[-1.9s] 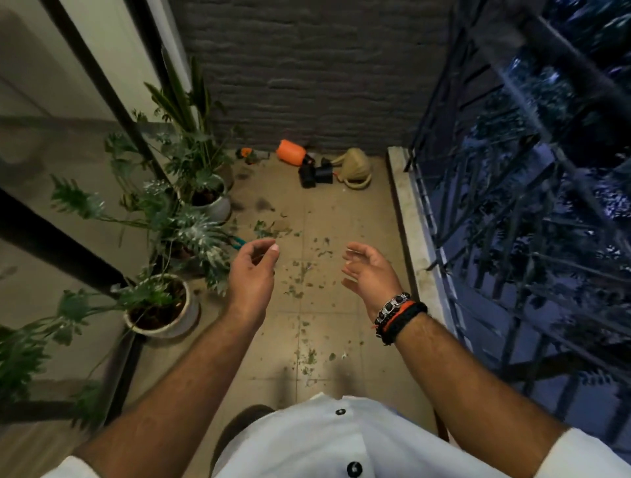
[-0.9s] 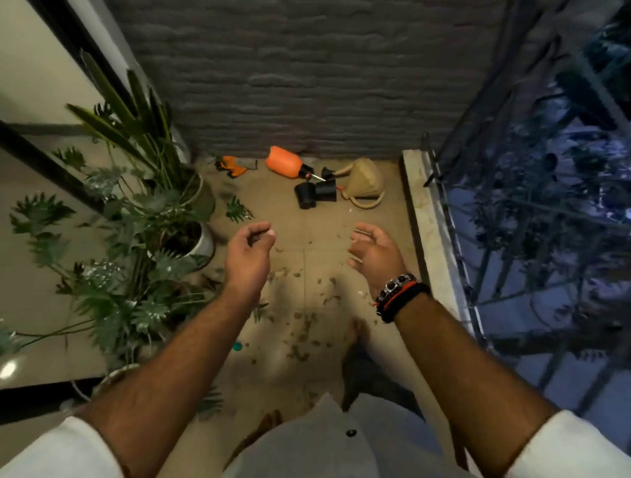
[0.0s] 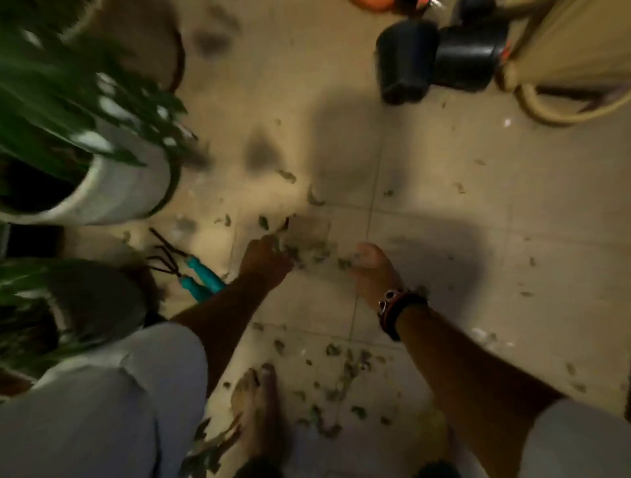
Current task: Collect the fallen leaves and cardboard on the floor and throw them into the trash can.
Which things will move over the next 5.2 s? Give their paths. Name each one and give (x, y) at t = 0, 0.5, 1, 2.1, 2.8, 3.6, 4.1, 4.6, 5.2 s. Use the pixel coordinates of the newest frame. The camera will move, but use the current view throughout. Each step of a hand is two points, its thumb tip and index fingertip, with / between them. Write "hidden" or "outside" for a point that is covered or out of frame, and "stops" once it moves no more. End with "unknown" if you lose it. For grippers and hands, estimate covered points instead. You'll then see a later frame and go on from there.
flat brown cardboard piece: (308, 233) (335, 224) (369, 293) hidden (399, 347) (386, 379) (424, 381) (460, 343) (505, 309)
teal-handled hand weeder: (200, 269) (200, 269) (200, 269) (200, 269) (200, 269) (164, 285) (170, 295) (170, 295) hidden
teal-handled three-prong cultivator: (189, 285) (189, 285) (189, 285) (189, 285) (189, 285) (163, 313) (163, 315) (163, 315) hidden
left hand: (292, 256)/(273, 239) (326, 264)/(325, 243) (321, 190)/(304, 164) (312, 326)/(317, 306) (266, 326)/(247, 304) (211, 304)/(198, 275) (236, 333)/(214, 322) (319, 317)/(299, 290) (341, 306)/(316, 272)
right hand: (347, 268)/(355, 247) (326, 257)/(328, 246) (369, 268)/(350, 259) (395, 309)/(391, 301) (410, 346)/(413, 340) (400, 379)/(400, 375) (437, 373)/(443, 364) (471, 370)/(470, 357) (506, 311)/(504, 304)

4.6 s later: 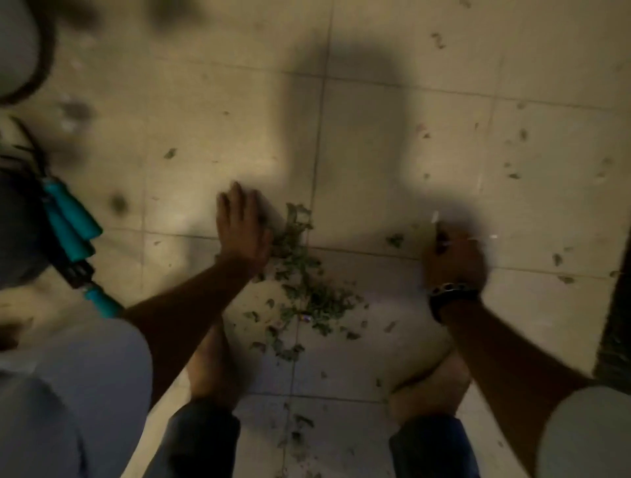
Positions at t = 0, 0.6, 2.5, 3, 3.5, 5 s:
flat brown cardboard piece: (437, 230) (485, 184) hidden hidden (478, 273) (275, 330)
left hand: (267, 221)/(242, 194) (294, 207)/(262, 170) unknown
right hand: (449, 263)/(447, 253) (492, 191)/(489, 186) unknown

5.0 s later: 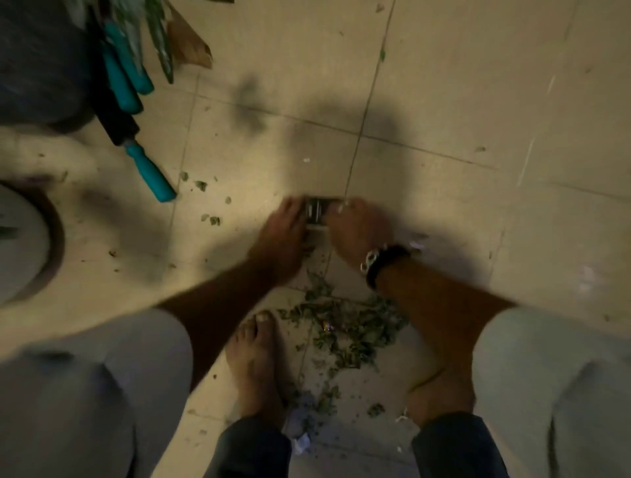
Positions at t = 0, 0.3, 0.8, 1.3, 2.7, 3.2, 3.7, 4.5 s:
flat brown cardboard piece: (317, 212) (357, 215) (422, 219) (541, 263) (507, 441) (346, 422) (475, 390) (391, 412)
pile of green leaf scraps: (347, 325) (347, 325) (347, 325) (347, 325) (347, 325) (347, 325) (335, 330) (316, 373)
left hand: (304, 238)/(303, 205) (270, 306)/(279, 267) (250, 211)/(218, 189) (308, 282)/(290, 261) (210, 374)/(192, 346) (323, 422)/(309, 386) (314, 337)/(318, 300) (280, 417)/(272, 357)
right hand: (338, 227)/(334, 218) (408, 293)/(400, 284) (437, 239)/(438, 227) (556, 274)/(554, 272) (520, 452)/(520, 454) (351, 436)/(355, 436) (492, 413)/(495, 394) (397, 421)/(405, 402)

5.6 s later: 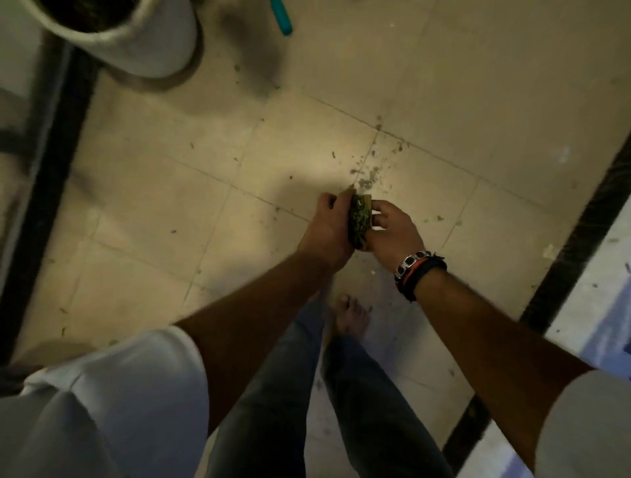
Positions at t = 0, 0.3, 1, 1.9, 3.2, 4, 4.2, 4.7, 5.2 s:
flat brown cardboard piece: (367, 219) (243, 280) outside outside outside hidden hidden hidden hidden
pile of green leaf scraps: (359, 219) (266, 262) outside outside outside hidden hidden hidden hidden
small clump of leaf bits and paper scraps: (368, 180) (368, 180) (368, 180) (368, 180) (368, 180) (368, 180) (368, 180) (337, 261) (327, 282)
left hand: (357, 238)/(346, 189) (278, 274)/(255, 222) (1, 440)/outside outside (166, 359)/(148, 322) (327, 197)/(329, 176) (291, 250)/(289, 246) (330, 242)/(342, 227) (311, 278)/(334, 261)
right hand: (365, 234)/(353, 207) (294, 266)/(270, 240) (5, 429)/outside outside (247, 310)/(248, 284) (395, 198)/(397, 187) (382, 178)/(379, 167) (347, 255)/(353, 243) (336, 291)/(336, 269)

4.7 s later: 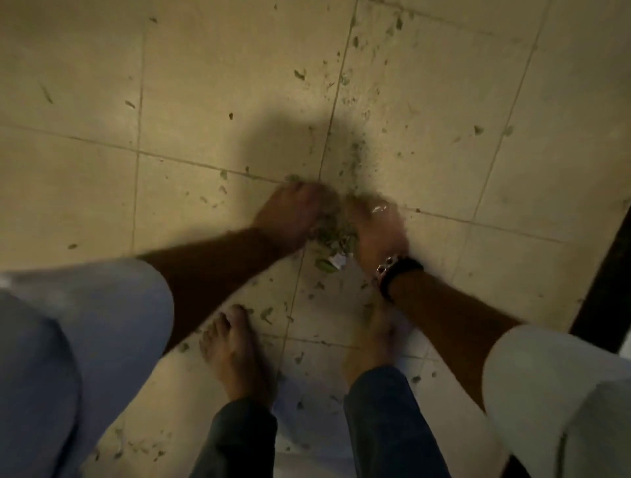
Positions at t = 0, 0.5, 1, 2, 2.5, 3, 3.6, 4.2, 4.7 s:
small clump of leaf bits and paper scraps: (335, 235) (328, 271) (326, 265) (312, 278) (312, 278) (308, 311) (303, 315) (287, 327) outside
left hand: (318, 207)/(331, 179) (301, 268)/(330, 235) (305, 275)/(320, 235) (241, 334)/(230, 305) (268, 283)/(268, 255) (284, 323)/(289, 288) (301, 325)/(305, 300) (273, 337)/(276, 328) outside
right hand: (348, 221)/(353, 201) (344, 279)/(336, 246) (329, 286)/(336, 255) (384, 357)/(415, 354) (355, 290)/(371, 255) (342, 323)/(338, 285) (305, 321)/(307, 299) (282, 340)/(285, 321) outside

